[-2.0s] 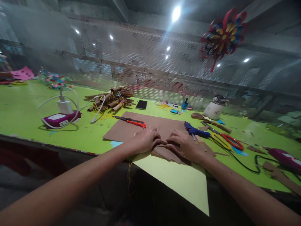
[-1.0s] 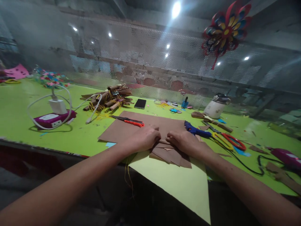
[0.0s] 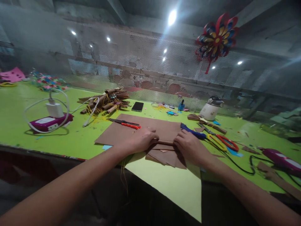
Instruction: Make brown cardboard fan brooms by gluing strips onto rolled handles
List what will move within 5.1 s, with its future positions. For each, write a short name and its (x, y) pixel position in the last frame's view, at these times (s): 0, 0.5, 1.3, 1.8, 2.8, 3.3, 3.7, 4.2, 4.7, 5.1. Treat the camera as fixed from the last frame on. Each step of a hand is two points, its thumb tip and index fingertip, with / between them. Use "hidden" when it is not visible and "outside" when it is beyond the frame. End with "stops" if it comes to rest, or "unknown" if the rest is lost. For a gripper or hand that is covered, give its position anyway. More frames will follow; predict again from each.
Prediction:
left hand: (159, 139)/(156, 144) (158, 138)/(157, 144) (158, 140)/(155, 143) (157, 139)/(154, 142) (154, 140)/(152, 143) (150, 142)/(153, 144) (155, 141)/(154, 141) (157, 137)/(152, 143) stops
right hand: (177, 143)/(179, 147) (172, 144)/(173, 144) (170, 145)/(171, 145) (170, 144)/(171, 145) (172, 144)/(172, 148) (172, 142)/(171, 147) (171, 140)/(169, 142) (175, 144)/(174, 145) (175, 142)/(175, 144) (175, 144)/(177, 145)

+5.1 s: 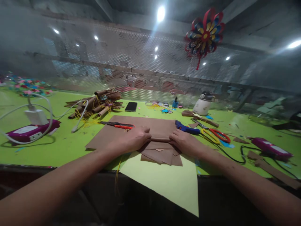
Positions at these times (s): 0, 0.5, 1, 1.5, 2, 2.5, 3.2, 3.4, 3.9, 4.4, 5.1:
rolled brown cardboard handle with yellow string: (158, 139) (156, 139) (157, 138) (157, 137) (157, 136) (157, 134) (159, 124) (160, 121) (149, 118) (150, 116) (153, 115)
left hand: (151, 137)/(147, 143) (150, 137)/(146, 143) (150, 134)/(147, 139) (149, 135)/(147, 138) (147, 134)/(147, 138) (148, 131)/(149, 135) (149, 127)/(150, 128) (152, 120)/(156, 118) (157, 119)/(158, 120) (156, 120)/(157, 121) (159, 119)/(160, 119)

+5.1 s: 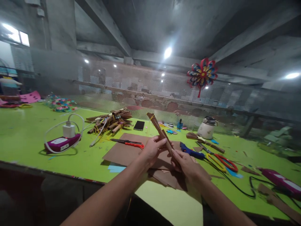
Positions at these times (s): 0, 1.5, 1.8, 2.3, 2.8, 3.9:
rolled brown cardboard handle with yellow string: (162, 136) (162, 141) (162, 143) (162, 142) (163, 145) (160, 142)
left hand: (168, 140)/(168, 140) (163, 135)/(164, 137) (161, 134)/(162, 136) (162, 134)/(163, 136) (164, 135)/(166, 137) (160, 133)/(162, 135)
right hand: (172, 151)/(169, 159) (168, 158)/(165, 161) (173, 156)/(166, 167) (169, 163)/(171, 173) (174, 149)/(170, 152) (165, 163)/(163, 159)

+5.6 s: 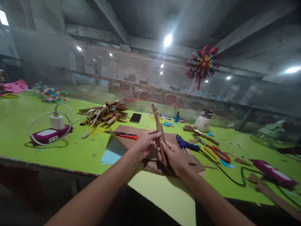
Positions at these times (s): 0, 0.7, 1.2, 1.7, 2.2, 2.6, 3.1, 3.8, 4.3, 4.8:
blue hot glue gun: (185, 144) (185, 144) (185, 144) (185, 144) (185, 144) (185, 144) (185, 144) (184, 143) (194, 131) (183, 129)
right hand: (161, 142)/(157, 147) (159, 144)/(157, 148) (159, 155)/(156, 154) (160, 154)/(158, 156) (162, 152)/(159, 154) (161, 154)/(159, 155) (171, 162)/(168, 165) (193, 148)/(189, 143) (189, 136)/(188, 136) (186, 129)/(178, 136)

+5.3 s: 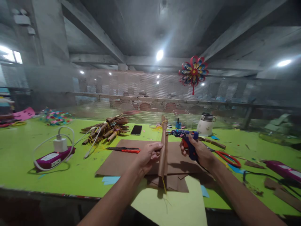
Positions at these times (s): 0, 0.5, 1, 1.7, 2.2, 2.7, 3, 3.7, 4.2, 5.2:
left hand: (165, 147)/(162, 147) (164, 146)/(163, 146) (164, 146)/(164, 147) (165, 146)/(165, 147) (165, 145)/(166, 144) (165, 146)/(166, 144) (165, 148)/(166, 144) (165, 149)/(166, 144) (166, 150)/(168, 144) (164, 147)/(165, 143)
right hand: (189, 136)/(184, 146) (188, 138)/(184, 148) (188, 138)/(186, 149) (188, 137)/(187, 148) (188, 138)/(187, 148) (188, 139)/(187, 149) (189, 138)/(188, 148) (187, 140)/(186, 150) (188, 138)/(188, 148) (187, 144)/(188, 153)

